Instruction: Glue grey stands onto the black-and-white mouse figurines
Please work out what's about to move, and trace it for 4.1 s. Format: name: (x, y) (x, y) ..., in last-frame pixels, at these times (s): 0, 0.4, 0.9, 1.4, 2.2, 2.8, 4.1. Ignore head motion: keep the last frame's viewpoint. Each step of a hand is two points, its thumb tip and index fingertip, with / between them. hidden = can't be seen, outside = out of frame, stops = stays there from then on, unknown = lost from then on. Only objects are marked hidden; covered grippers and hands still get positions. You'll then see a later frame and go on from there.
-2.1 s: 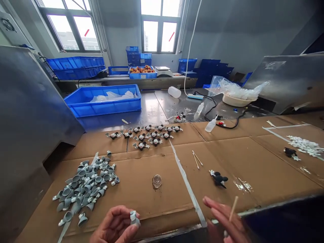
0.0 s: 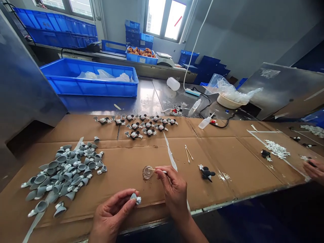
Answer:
grey cone stand with white feet: (135, 199) (135, 199) (138, 194) (141, 199) (141, 202) (142, 205) (136, 197)
wooden cotton swab: (157, 170) (157, 172) (161, 172) (163, 196) (161, 197) (159, 205) (157, 193)
left hand: (135, 199)/(134, 191) (135, 198)/(135, 190) (139, 196)/(137, 188) (143, 200)/(138, 192) (143, 203)/(139, 195) (145, 211)/(139, 200) (137, 197)/(134, 190)
right hand: (158, 170)/(154, 170) (158, 170)/(153, 172) (165, 170)/(160, 174) (167, 190)/(162, 200) (163, 191)/(159, 203) (159, 202)/(155, 206) (161, 187)/(158, 201)

